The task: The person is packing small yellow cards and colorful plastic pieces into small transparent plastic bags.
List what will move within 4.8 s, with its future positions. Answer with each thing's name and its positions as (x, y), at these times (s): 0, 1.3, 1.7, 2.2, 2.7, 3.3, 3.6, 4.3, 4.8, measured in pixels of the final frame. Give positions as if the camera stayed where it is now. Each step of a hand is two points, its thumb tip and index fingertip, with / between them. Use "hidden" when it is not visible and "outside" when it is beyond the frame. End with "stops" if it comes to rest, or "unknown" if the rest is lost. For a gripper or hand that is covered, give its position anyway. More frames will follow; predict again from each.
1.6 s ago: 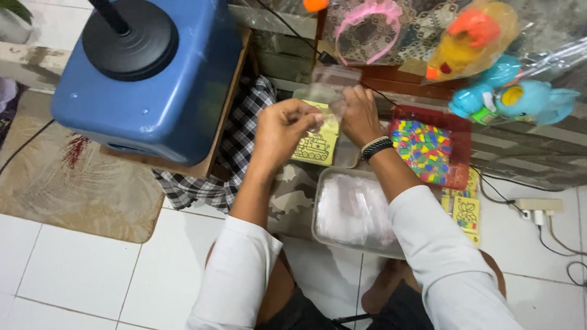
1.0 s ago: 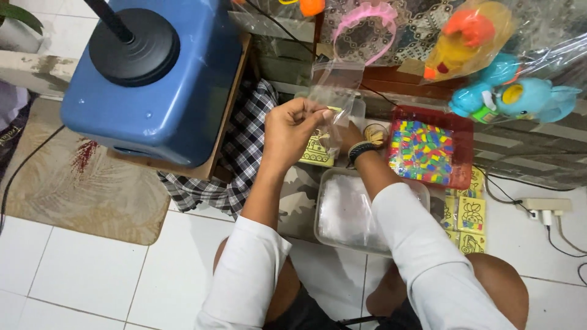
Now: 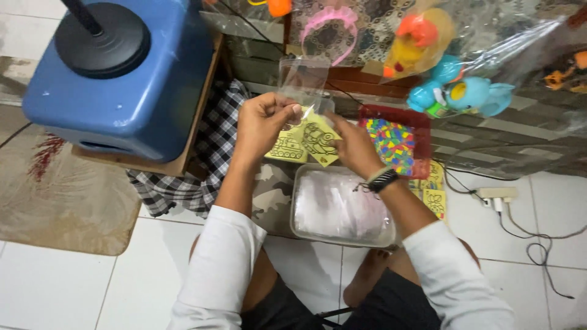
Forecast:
small transparent plastic bag: (304, 85) (374, 145) (372, 147) (378, 143) (374, 134) (378, 130) (368, 131) (354, 124) (356, 120)
yellow card with car drawing: (320, 139) outside (526, 115) (499, 140) (486, 152) (481, 148) (421, 143) (425, 132) (445, 130)
left hand: (299, 110)/(296, 106) (369, 146)/(369, 139) (364, 143)/(362, 137) (368, 147)/(363, 146) (368, 145)/(363, 140) (363, 163)/(361, 153) (346, 153)/(346, 141) (341, 142)/(340, 131) (345, 142)/(343, 135)
right hand: (331, 144)/(325, 113) (420, 117)/(433, 101) (396, 130)/(433, 85) (387, 134)/(390, 119) (374, 147)/(377, 133) (382, 137)/(383, 133) (382, 142)/(384, 138) (400, 156)/(398, 148) (406, 153)/(407, 148)

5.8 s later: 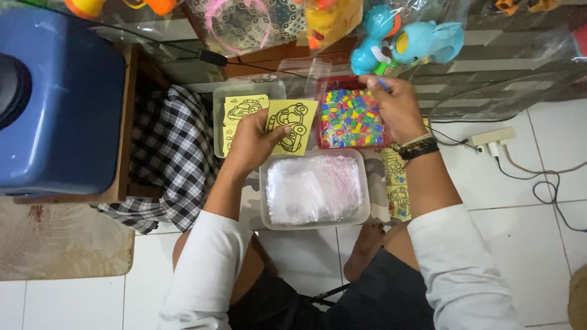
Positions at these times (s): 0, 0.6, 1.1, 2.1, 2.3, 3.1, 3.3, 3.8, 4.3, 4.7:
small transparent plastic bag: (298, 110) (305, 119) (306, 119) (256, 81) (251, 82) (286, 98) (303, 104) (307, 107) (308, 102) (302, 105)
yellow card with car drawing: (291, 126) (299, 131) (302, 132) (256, 98) (251, 98) (282, 110) (297, 117) (301, 119) stops
bunch of small colorful plastic pieces: (382, 84) (347, 81) (318, 119) (265, 101) (261, 101) (288, 113) (304, 117) (308, 122) (313, 123) (312, 132)
left hand: (290, 133)/(287, 127) (296, 136)/(294, 128) (300, 140)/(301, 130) (254, 107)/(251, 99) (250, 106)/(248, 97) (276, 119)/(275, 103) (292, 125)/(292, 115) (296, 129)/(298, 115) (301, 127)/(302, 118) (303, 131)/(303, 113)
right hand: (370, 82)/(365, 79) (340, 87)/(340, 78) (330, 114)/(316, 94) (304, 100)/(311, 96) (302, 108)/(315, 98) (361, 60)/(357, 60) (365, 64)/(354, 64) (325, 88)/(323, 94) (324, 72)/(322, 70) (318, 98)/(321, 100)

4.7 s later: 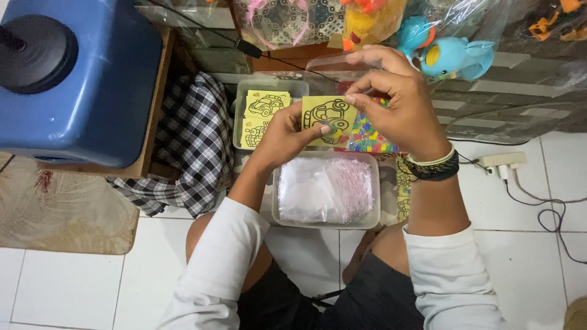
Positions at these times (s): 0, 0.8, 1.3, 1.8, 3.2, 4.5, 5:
small transparent plastic bag: (330, 105) (329, 114) (338, 101) (335, 100) (330, 125) (363, 113) (480, 136)
yellow card with car drawing: (328, 120) (327, 125) (324, 116) hidden (330, 125) (361, 113) (479, 135)
bunch of small colorful plastic pieces: (334, 134) hidden hidden hidden (328, 149) (359, 139) (471, 158)
left hand: (326, 131)/(328, 114) (324, 103)/(329, 99) (319, 107)/(321, 108) (307, 101)/(309, 73) (319, 118)/(316, 111) (341, 120)/(337, 113) (324, 135)/(325, 130)
right hand: (349, 100)/(351, 102) (349, 115)/(353, 113) (359, 99)/(352, 109) (359, 94)/(351, 110) (348, 103)/(353, 107) (384, 109)/(388, 108) (502, 140)/(506, 139)

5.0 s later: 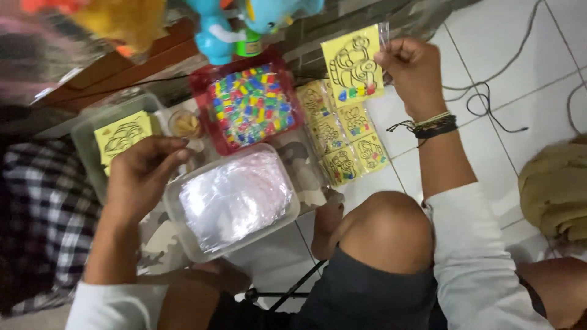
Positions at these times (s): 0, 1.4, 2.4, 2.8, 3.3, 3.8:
small transparent plastic bag: (355, 64) (337, 71) (320, 86) stops
yellow card with car drawing: (353, 64) (337, 71) (320, 86) stops
left hand: (183, 156)/(183, 148) (148, 166)/(146, 154) (145, 192)/(142, 182) (165, 192)/(164, 176) (175, 193)/(158, 166) (175, 191)/(162, 168)
right hand: (377, 57)/(380, 55) (332, 91)/(332, 93) (285, 60)/(275, 45) (261, 67)/(262, 86) (275, 135)/(271, 109) (264, 130)/(265, 114)

